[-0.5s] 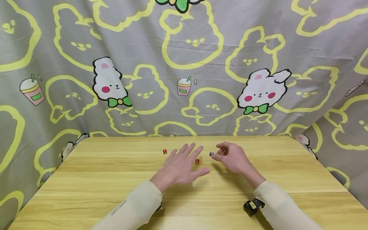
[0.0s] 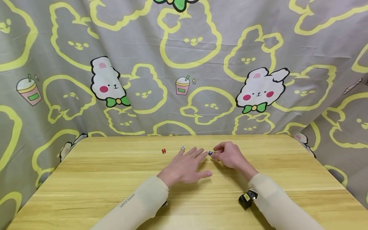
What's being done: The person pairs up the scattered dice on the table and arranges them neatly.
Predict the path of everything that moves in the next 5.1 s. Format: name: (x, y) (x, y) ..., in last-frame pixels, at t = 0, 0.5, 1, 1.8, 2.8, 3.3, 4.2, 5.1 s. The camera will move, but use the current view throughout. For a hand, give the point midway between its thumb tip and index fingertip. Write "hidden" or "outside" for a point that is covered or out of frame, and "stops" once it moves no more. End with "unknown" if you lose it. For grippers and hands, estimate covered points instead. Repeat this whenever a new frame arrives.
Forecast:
blue die: (210, 153) (211, 153) (210, 152) (212, 155) (211, 166) (209, 172) (203, 183) (196, 193)
left hand: (210, 162) (212, 163) (214, 164) (213, 166) (211, 181) (209, 187) (204, 197) (197, 201)
right hand: (213, 154) (212, 156) (211, 156) (212, 158) (212, 170) (210, 176) (204, 188) (198, 199)

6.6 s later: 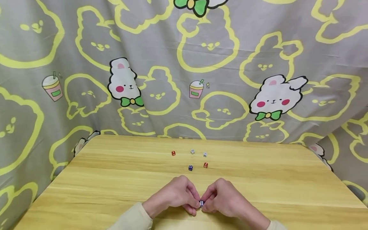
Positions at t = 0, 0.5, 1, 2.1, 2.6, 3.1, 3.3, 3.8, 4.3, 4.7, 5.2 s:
right hand: (203, 210) (203, 210) (204, 209) (209, 185) (204, 170) (200, 166) (198, 167) (195, 169) (193, 171) stops

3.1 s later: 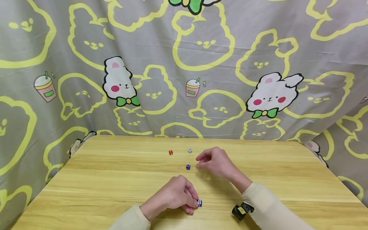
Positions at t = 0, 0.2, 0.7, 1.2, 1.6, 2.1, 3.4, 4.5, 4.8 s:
blue die: (188, 167) (188, 167) (188, 167) (188, 167) (188, 167) (188, 166) (190, 166) (204, 177) (207, 183)
right hand: (197, 165) (195, 166) (192, 168) (190, 170) (191, 171) (189, 170) (191, 169) (206, 181) (208, 188)

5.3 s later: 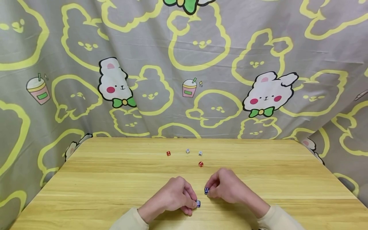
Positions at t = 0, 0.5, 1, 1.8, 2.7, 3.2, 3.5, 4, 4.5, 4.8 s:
blue die: (206, 191) (206, 197) (204, 201) (202, 203) stops
left hand: (197, 207) (197, 208) (196, 207) (196, 207) (197, 207) (196, 207) (196, 207) (197, 207) (193, 197) (188, 179)
right hand: (209, 196) (207, 203) (205, 207) (202, 208) stops

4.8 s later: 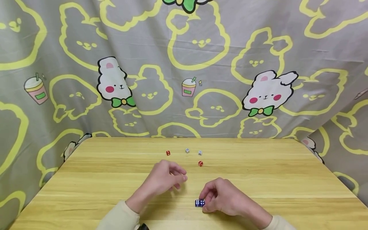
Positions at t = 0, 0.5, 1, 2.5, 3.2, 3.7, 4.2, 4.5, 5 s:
red die: (168, 153) hidden hidden (169, 152) (171, 153) (174, 155) (179, 161) (184, 165) (190, 171)
left hand: (188, 179) (173, 157) (170, 151) (168, 154) (171, 155) (174, 157) (181, 164) (185, 169) (191, 175)

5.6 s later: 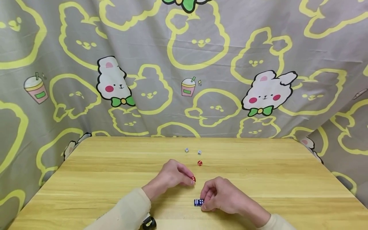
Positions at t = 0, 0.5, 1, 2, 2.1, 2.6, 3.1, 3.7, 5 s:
right hand: (202, 208) (203, 208) (203, 208) (203, 208) (203, 208) (202, 209) (202, 208) (203, 199) (203, 169)

